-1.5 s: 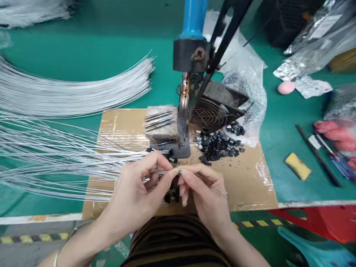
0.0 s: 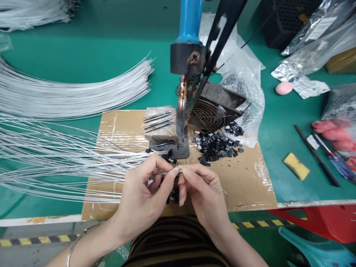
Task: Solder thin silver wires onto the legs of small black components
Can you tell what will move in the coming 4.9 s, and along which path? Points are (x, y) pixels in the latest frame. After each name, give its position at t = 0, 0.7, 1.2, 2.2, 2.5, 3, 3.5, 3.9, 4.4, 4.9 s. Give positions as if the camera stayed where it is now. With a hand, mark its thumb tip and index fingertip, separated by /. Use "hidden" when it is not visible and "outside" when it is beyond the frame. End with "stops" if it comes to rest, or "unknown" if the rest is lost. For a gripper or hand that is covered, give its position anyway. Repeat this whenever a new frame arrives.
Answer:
short piece of solder wire: (211, 184) (211, 183) (211, 184) (212, 187) (211, 185) (211, 183) (215, 180) (235, 189) (236, 188) (224, 179)
small black component: hidden hidden hidden hidden hidden hidden hidden (207, 161) (208, 164) (198, 160)
left hand: (175, 170)/(172, 179) (174, 174)/(174, 182) (176, 172)/(171, 183) (172, 171)/(173, 177) (172, 173)/(174, 178) (173, 173)/(173, 178) (174, 172)/(174, 175) (172, 168)/(174, 170) (174, 168)/(177, 172) (169, 166)/(171, 170)
right hand: (185, 170)/(180, 172) (185, 170)/(183, 178) (184, 172)/(180, 180) (183, 173)/(180, 172) (184, 174)/(181, 174) (186, 172)/(183, 174) (183, 171)/(180, 171) (211, 165)/(212, 164) (211, 167)/(213, 166) (200, 163)/(197, 159)

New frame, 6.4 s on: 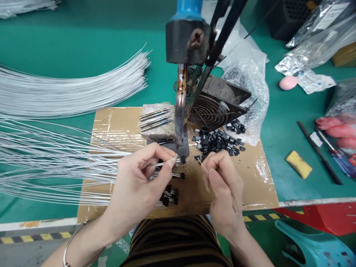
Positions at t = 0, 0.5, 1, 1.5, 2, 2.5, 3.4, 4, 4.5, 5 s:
short piece of solder wire: (218, 185) (208, 182) (207, 180) (209, 179) (208, 180) (207, 182) (203, 183) stops
small bunch of thin silver wires: (95, 162) (95, 158) (95, 155) (94, 155) (92, 156) (91, 156) (87, 157) (86, 158) stops
small black component: (182, 159) (180, 153) (179, 150) stops
left hand: (175, 161)/(175, 168) (174, 155)/(173, 160) (173, 151)/(173, 154) (171, 149)/(173, 154) (172, 151)/(172, 156) (172, 151)/(172, 156) (172, 152)/(172, 157) stops
right hand: (210, 167)/(206, 179) (189, 164)/(194, 174) (187, 161)/(194, 170) (188, 159)/(195, 170) (188, 159)/(194, 170) (187, 161)/(192, 171) (184, 164)/(187, 170) (186, 164)/(188, 168) stops

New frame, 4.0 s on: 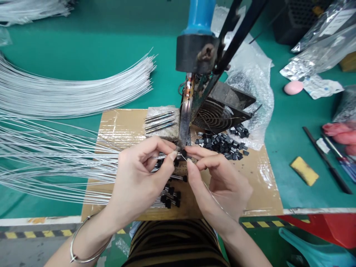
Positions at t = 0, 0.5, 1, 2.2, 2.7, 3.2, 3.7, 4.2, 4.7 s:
short piece of solder wire: (206, 187) (205, 188) (204, 187) (205, 189) (205, 189) (205, 189) (206, 188) (252, 168) (265, 189)
small bunch of thin silver wires: (95, 158) (94, 158) (93, 158) (90, 158) (89, 158) (88, 159) (88, 159) (81, 158) (86, 157)
small black component: (184, 154) (184, 154) (183, 153) (183, 154) (184, 155) (183, 155) (184, 156) (172, 155) (172, 155)
left hand: (175, 156)/(176, 161) (175, 156)/(175, 161) (175, 156)/(176, 161) (175, 156)/(177, 163) (175, 155)/(176, 161) (175, 157)/(177, 163) (175, 157)/(176, 163) (159, 162)/(157, 168) (163, 162)/(160, 169)
right hand: (189, 167)/(192, 171) (189, 167)/(191, 172) (189, 167)/(190, 170) (187, 168)/(189, 169) (187, 167)/(188, 168) (188, 167)/(189, 169) (187, 167)/(188, 171) (262, 162)/(240, 150) (262, 162)/(228, 160)

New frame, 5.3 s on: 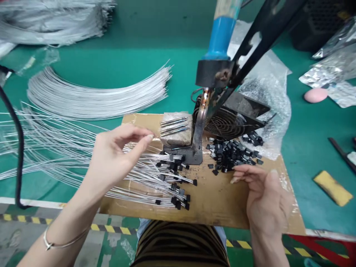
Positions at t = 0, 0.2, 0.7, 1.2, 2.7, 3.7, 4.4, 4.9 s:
short piece of solder wire: (278, 199) (277, 198) (274, 198) (260, 199) (225, 196) (228, 196) stops
small bunch of thin silver wires: hidden hidden (95, 102) (79, 151) (109, 164) (118, 160) stops
left hand: (150, 138)/(151, 139) (144, 109)/(142, 108) (135, 91)/(130, 94) (141, 156)/(135, 160) (191, 175)/(189, 185) (188, 174)/(185, 180) stops
right hand: (274, 171)/(239, 169) (272, 171)/(239, 170) (266, 170)/(237, 170) (243, 172)/(227, 175) (200, 176)/(198, 188) (198, 177)/(192, 176) stops

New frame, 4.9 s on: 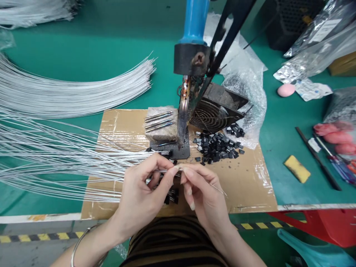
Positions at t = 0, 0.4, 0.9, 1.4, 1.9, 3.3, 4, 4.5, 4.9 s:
short piece of solder wire: (212, 185) (215, 189) (212, 187) (212, 183) (210, 180) (231, 187) (232, 184) (216, 184) (215, 185)
small bunch of thin silver wires: (96, 161) (94, 162) (96, 162) (96, 162) (97, 161) (99, 159) (99, 158) (104, 159) (105, 158)
small black component: hidden hidden hidden hidden hidden (206, 163) (201, 164) (182, 164) (182, 164)
left hand: (174, 169)/(174, 176) (175, 167)/(173, 176) (173, 168)/(174, 174) (173, 169)/(174, 176) (173, 168)/(173, 173) (170, 164)/(172, 165) (171, 165)/(171, 168) (176, 168)/(178, 171) (177, 165)/(178, 169)
right hand: (186, 169)/(181, 172) (192, 169)/(181, 166) (183, 170)/(179, 170) (186, 169)/(182, 172) (186, 168)/(182, 171) (212, 168)/(210, 162) (203, 164)/(202, 165) (185, 163)/(183, 162) (187, 163)/(183, 160)

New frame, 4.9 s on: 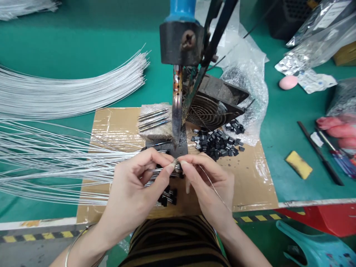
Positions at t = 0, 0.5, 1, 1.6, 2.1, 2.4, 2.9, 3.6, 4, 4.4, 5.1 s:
short piece of solder wire: (214, 188) (217, 184) (206, 183) (206, 182) (206, 183) (206, 183) (203, 186) (202, 186) stops
small bunch of thin silver wires: (92, 163) (93, 163) (92, 158) (90, 156) (88, 157) (87, 158) (87, 157) (84, 158) stops
small black component: (179, 165) (180, 157) (179, 152) (178, 149) (178, 149) (178, 148) (178, 149) stops
left hand: (174, 167)/(174, 171) (172, 158)/(172, 163) (173, 154)/(169, 158) (172, 149)/(171, 153) (170, 149)/(169, 153) (171, 151)/(170, 154) (170, 150)/(170, 154) (170, 152)/(170, 157) stops
right hand: (184, 164)/(179, 161) (207, 164)/(201, 165) (189, 166)/(194, 173) (187, 164)/(194, 170) (187, 164)/(194, 170) (186, 164)/(193, 170) (187, 166)/(192, 170) (183, 167)/(189, 171) (184, 168)/(188, 170) stops

